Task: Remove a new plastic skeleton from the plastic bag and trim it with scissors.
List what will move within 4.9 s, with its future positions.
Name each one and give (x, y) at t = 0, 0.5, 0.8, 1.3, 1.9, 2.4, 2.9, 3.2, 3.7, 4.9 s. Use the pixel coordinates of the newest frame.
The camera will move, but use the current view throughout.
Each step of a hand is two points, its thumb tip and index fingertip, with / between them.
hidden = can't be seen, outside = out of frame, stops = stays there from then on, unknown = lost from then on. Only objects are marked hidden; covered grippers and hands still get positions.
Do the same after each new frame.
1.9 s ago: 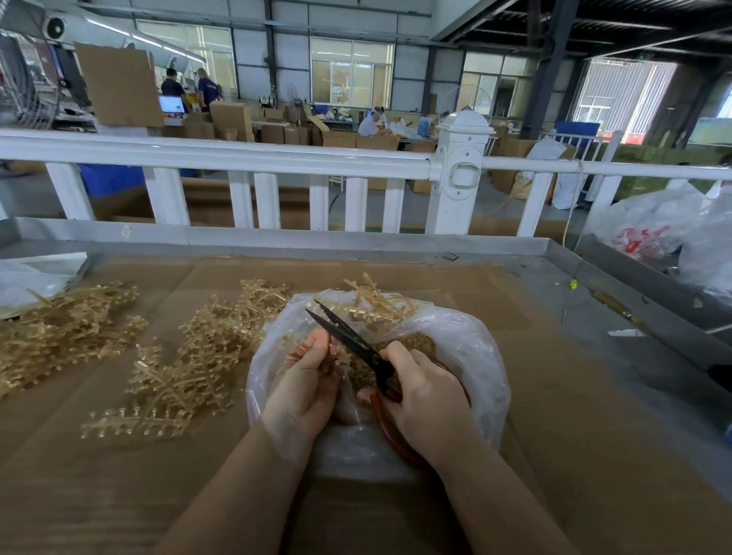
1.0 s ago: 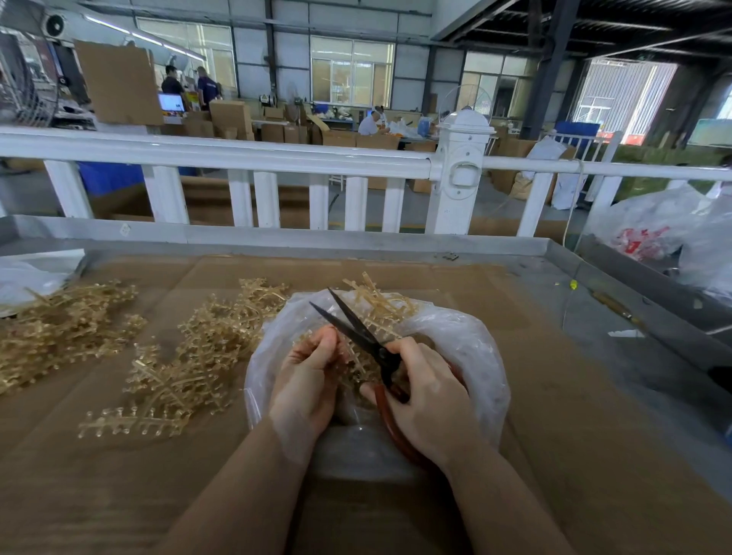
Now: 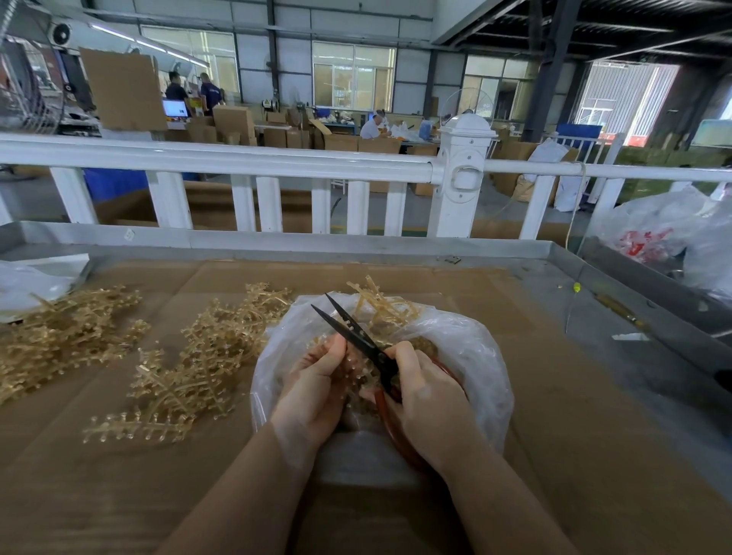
golden branched plastic skeleton: (349, 363) (350, 364) (352, 362) (353, 364) (351, 362) (351, 362) (351, 358) (351, 357) (353, 358) (341, 332)
left hand: (346, 341)/(363, 340) (344, 340)/(367, 340) (350, 340)/(370, 342) (351, 342)/(366, 342) (345, 344)/(357, 341) (346, 344)/(353, 344) (347, 344)/(351, 339) (345, 340)/(350, 340) (349, 343)/(356, 344) (348, 346)/(334, 333)

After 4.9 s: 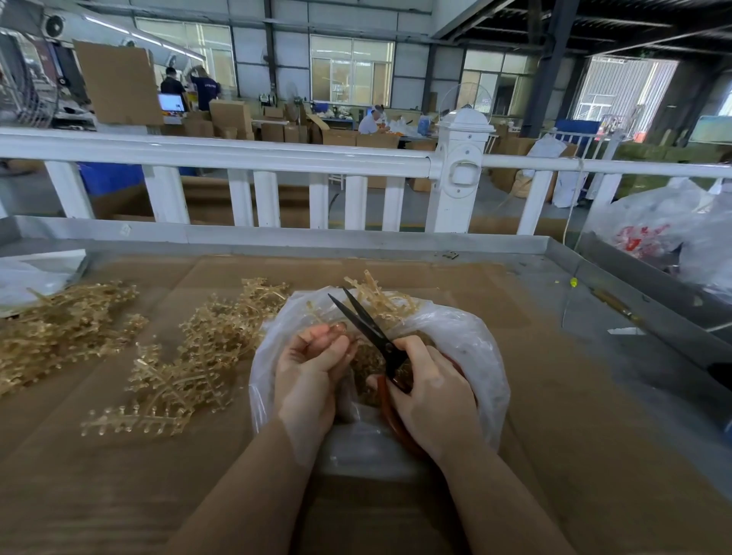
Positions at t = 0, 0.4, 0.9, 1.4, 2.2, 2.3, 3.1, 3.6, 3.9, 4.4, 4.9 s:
left hand: (344, 340)/(331, 327) (343, 341)/(320, 322) (328, 337)/(316, 330) (333, 334)/(315, 333) (333, 337)/(312, 337) (333, 337)/(312, 339) (338, 340)/(319, 339) (331, 334)/(314, 332) (332, 337)/(313, 333) (337, 337)/(321, 331) (335, 332)/(331, 317)
right hand: (371, 371)/(388, 342) (368, 377)/(386, 343) (354, 396)/(374, 347) (364, 380)/(386, 342) (356, 390)/(376, 344) (356, 390)/(376, 346) (356, 393)/(376, 348) (356, 391)/(374, 349) (356, 392)/(374, 350) (354, 387)/(374, 348) (354, 388)/(378, 354)

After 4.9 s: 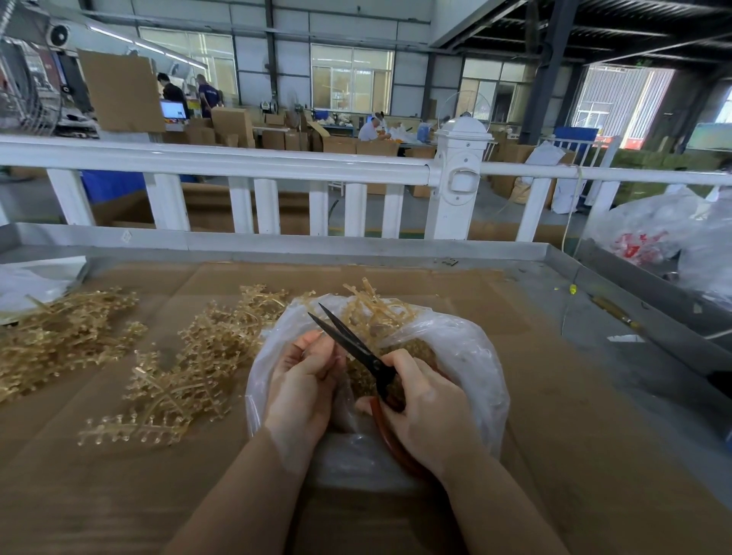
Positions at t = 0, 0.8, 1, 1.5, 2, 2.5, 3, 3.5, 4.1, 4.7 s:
black scissors with red handles: (382, 372) (384, 370) (384, 371) (391, 365) (381, 371) (379, 372) (394, 362) (392, 365) (387, 369) (377, 376)
golden branched plastic skeleton: (334, 333) (338, 336) (338, 337) (340, 339) (340, 343) (341, 343) (348, 344) (347, 346) (344, 350) (335, 360)
left hand: (334, 340)/(330, 325) (342, 349)/(339, 336) (341, 347)/(334, 339) (332, 339)/(335, 336) (329, 344)/(338, 338) (336, 345)/(343, 338) (343, 344)/(346, 338) (337, 339)/(344, 332) (326, 339)/(338, 335) (318, 342)/(330, 330)
right hand: (353, 396)/(377, 362) (356, 391)/(377, 358) (356, 391)/(377, 358) (363, 387)/(385, 356) (357, 395)/(374, 357) (357, 389)/(376, 358) (370, 377)/(387, 354) (371, 379)/(388, 351) (360, 392)/(379, 359) (356, 403)/(370, 358)

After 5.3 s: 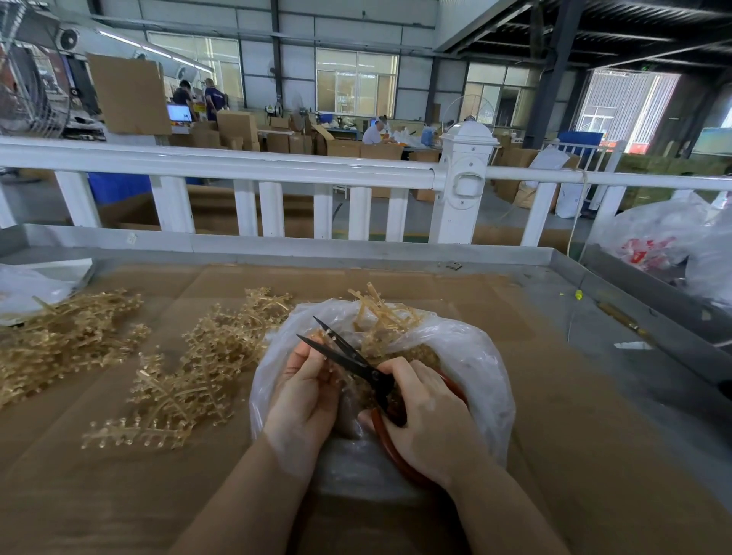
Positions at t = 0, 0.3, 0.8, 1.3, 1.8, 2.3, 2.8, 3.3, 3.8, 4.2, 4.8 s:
golden branched plastic skeleton: (340, 365) (342, 364) (340, 366) (347, 359) (347, 359) (356, 365) (357, 368) stops
left hand: (324, 345)/(336, 332) (325, 344)/(337, 332) (327, 344)/(339, 331) (328, 342)/(337, 339) (324, 341)/(330, 338) (333, 348)/(345, 340) (340, 351)/(351, 339) (340, 351)/(352, 344) (340, 349)/(347, 343) (342, 349)/(351, 346) (345, 350)/(356, 342)

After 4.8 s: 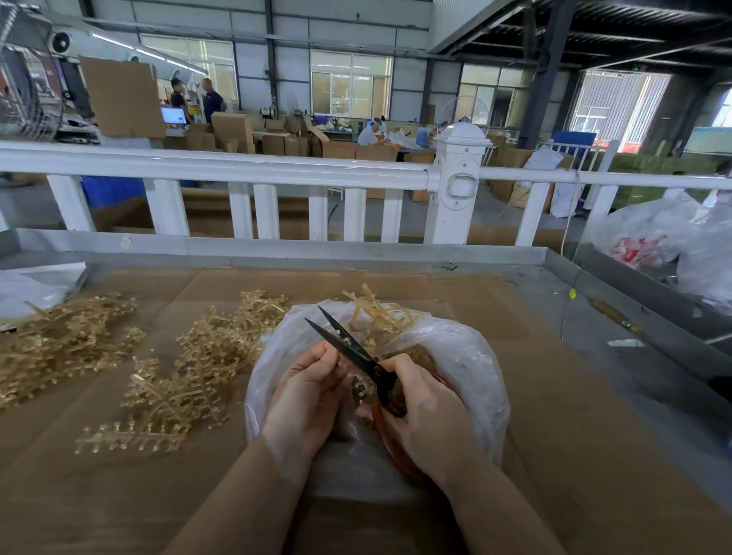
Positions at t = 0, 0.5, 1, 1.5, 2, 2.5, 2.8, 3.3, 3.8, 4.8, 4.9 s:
black scissors with red handles: (382, 378) (383, 377) (382, 376) (381, 376) (404, 354) (408, 304) (432, 277) (409, 315) (409, 328) (387, 370) (387, 371)
golden branched plastic skeleton: (356, 370) (356, 369) (357, 369) (355, 366) (360, 362) (382, 331) (390, 326) (367, 351) (358, 355) (322, 352) (321, 353)
left hand: (339, 351)/(350, 343) (338, 352)/(347, 348) (338, 352)/(347, 347) (338, 348)/(345, 345) (333, 343)/(335, 339) (338, 313)/(346, 313) (358, 315)/(349, 306) (390, 352)/(390, 349) (393, 361)/(388, 351) (345, 353)/(341, 338) (345, 352)/(340, 339)
right hand: (357, 402)/(376, 368) (354, 405)/(373, 370) (354, 404)/(373, 370) (352, 401)/(373, 367) (386, 369)/(388, 348) (393, 303)/(395, 292) (410, 303)/(415, 275) (386, 336)/(394, 308) (387, 346)/(394, 318) (362, 399)/(379, 362) (363, 399)/(380, 360)

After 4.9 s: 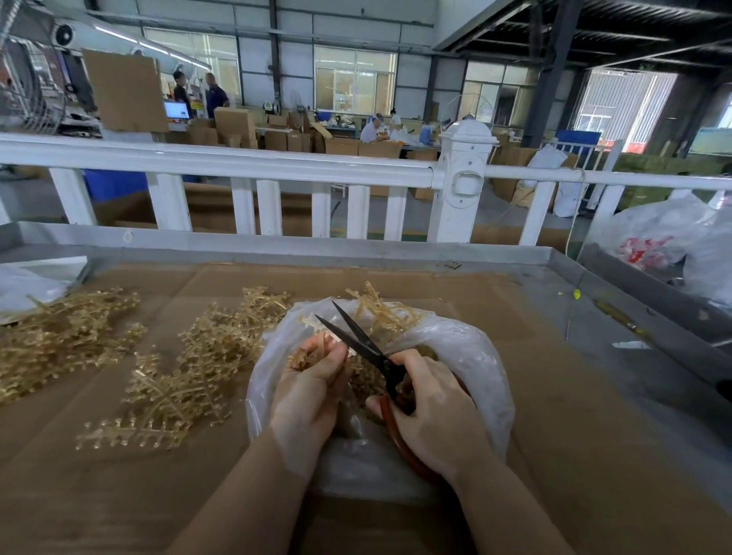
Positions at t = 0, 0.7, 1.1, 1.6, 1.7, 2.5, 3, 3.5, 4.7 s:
golden branched plastic skeleton: (324, 351) (318, 353) (321, 353) (321, 354) (321, 354) (329, 356) (326, 357) (327, 358) (339, 366)
left hand: (347, 351)/(343, 338) (334, 347)/(332, 335) (342, 354)/(341, 338) (344, 350)/(342, 337) (345, 352)/(340, 336) (356, 360)/(356, 344) (347, 348)/(345, 338) (347, 353)/(347, 340) (356, 355)/(356, 347)

